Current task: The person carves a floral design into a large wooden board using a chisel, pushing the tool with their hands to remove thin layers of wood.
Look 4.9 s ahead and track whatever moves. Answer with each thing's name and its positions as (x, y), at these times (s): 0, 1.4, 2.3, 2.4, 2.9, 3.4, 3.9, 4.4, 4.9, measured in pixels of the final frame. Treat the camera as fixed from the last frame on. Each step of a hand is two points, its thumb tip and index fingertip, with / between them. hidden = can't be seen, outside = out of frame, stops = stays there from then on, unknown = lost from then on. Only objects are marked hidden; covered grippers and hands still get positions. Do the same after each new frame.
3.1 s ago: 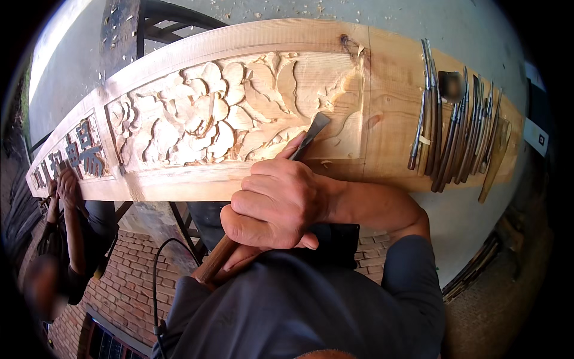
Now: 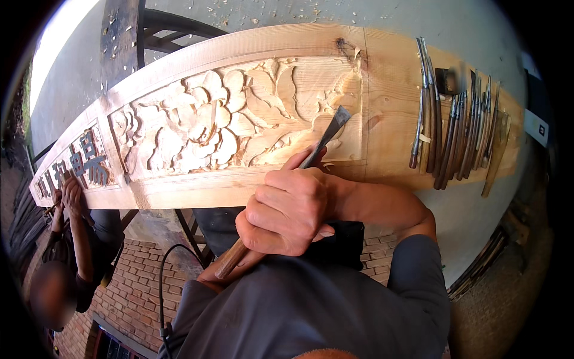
flat chisel with brown wooden handle: (294, 175) (314, 150) (447, 48) (421, 28) (387, 31) (380, 33) (370, 31) (369, 28) (406, 46)
right hand: (254, 217)/(251, 211) (281, 184)/(329, 132) (487, 14)/outside outside outside outside outside outside outside

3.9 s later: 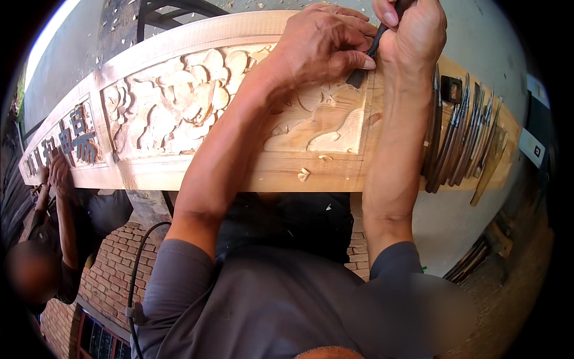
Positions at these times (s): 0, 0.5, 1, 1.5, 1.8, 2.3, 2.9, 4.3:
flat chisel with brown wooden handle: (384, 29) (383, 27) (418, 49) (437, 87) (438, 117) (433, 108) (430, 105) (429, 103)
left hand: (373, 65)/(361, 59) (369, 60)/(360, 55) (358, 31)/(364, 30) (377, 42)/(388, 31) (434, 127)/(455, 94) (426, 116)/(436, 96) stops
right hand: outside outside (480, 13)/(451, 0) (500, 91)/(479, 100) (497, 130)/(473, 124) (513, 137)/(493, 119) (513, 133)/(489, 115) (518, 134)/(491, 113)

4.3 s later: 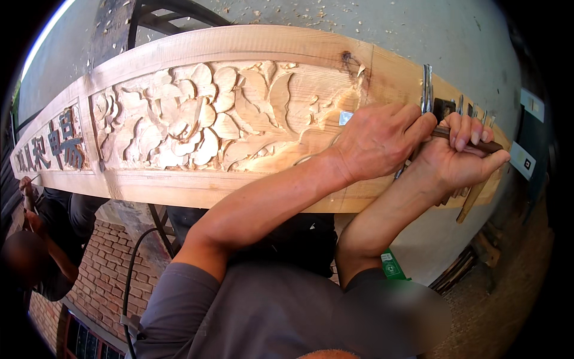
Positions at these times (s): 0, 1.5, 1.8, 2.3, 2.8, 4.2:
flat chisel with brown wooden handle: (422, 128) (417, 148) (416, 148) (418, 156) (432, 165) (383, 78)
left hand: (419, 141)/(429, 123) (431, 161)/(412, 148) (434, 161)/(411, 146) (434, 162)/(407, 145) (444, 179)/(432, 157) (363, 99)/(363, 85)
right hand: (510, 161)/(484, 141) (495, 196)/(461, 198) (498, 201)/(463, 205) (500, 210)/(461, 213) (512, 248)/(491, 194) (451, 42)/(427, 44)

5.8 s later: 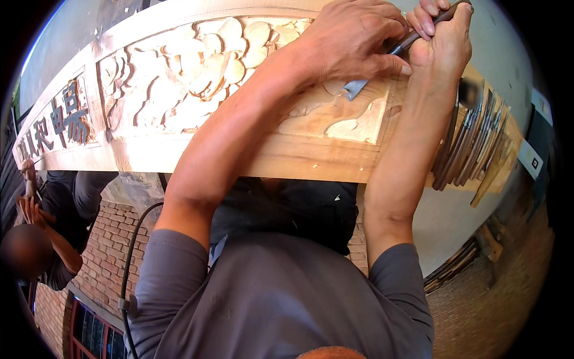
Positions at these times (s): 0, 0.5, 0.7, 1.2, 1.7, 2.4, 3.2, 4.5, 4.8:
flat chisel with brown wooden handle: (404, 45) (394, 39) (394, 39) (389, 35) (389, 38) (389, 44) (405, 50) (405, 55) (422, 67)
left hand: (405, 71)/(391, 45) (392, 55)/(381, 37) (387, 52)/(373, 38) (388, 50)/(369, 39) (388, 52)/(368, 42) (388, 54)/(369, 43) (407, 63)/(395, 44) (403, 58)/(382, 47) (412, 29)/(405, 38)
right hand: (470, 7)/(444, 7) outside outside outside outside outside (467, 13)/(444, 17) (461, 10)/(440, 17) (486, 31)/(469, 34)

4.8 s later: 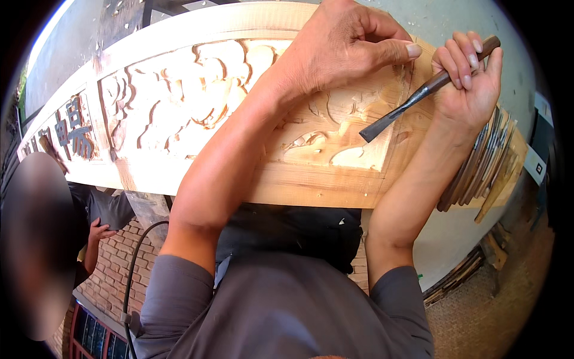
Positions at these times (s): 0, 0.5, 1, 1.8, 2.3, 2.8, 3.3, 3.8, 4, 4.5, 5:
flat chisel with brown wooden handle: (429, 88) (452, 101) (400, 195) (401, 188) (378, 210) (401, 223) (251, 150) (245, 141) (240, 146) stops
left hand: (421, 54)/(414, 63) (417, 37)/(418, 52) (375, 183)/(396, 159) (365, 179)/(385, 156) (354, 178)/(375, 166) (372, 214)/(397, 191) (231, 225)/(260, 133) (203, 210)/(230, 126) (199, 212)/(222, 130) (206, 209)/(233, 126) (208, 214)/(240, 128)

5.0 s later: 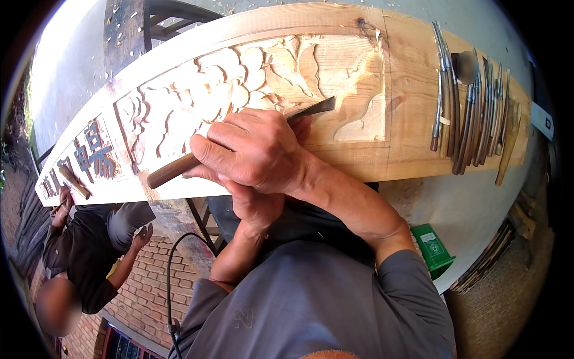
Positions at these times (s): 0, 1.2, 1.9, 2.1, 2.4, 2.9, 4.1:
flat chisel with brown wooden handle: (248, 136) (246, 137) (437, 77) (421, 64) (421, 66) (415, 67) (397, 71)
left hand: (223, 193)/(246, 122) (234, 211)/(272, 132) (457, 212)/(470, 129) (467, 152)/(439, 48) (463, 139)/(423, 37) (460, 130)/(420, 34) (454, 115)/(397, 31)
right hand: (197, 172)/(197, 144) (183, 173)/(188, 138) (499, 60)/(471, 41) (485, 50)/(459, 32) (500, 53)/(467, 39) (497, 54)/(464, 47) (471, 31)/(440, 39)

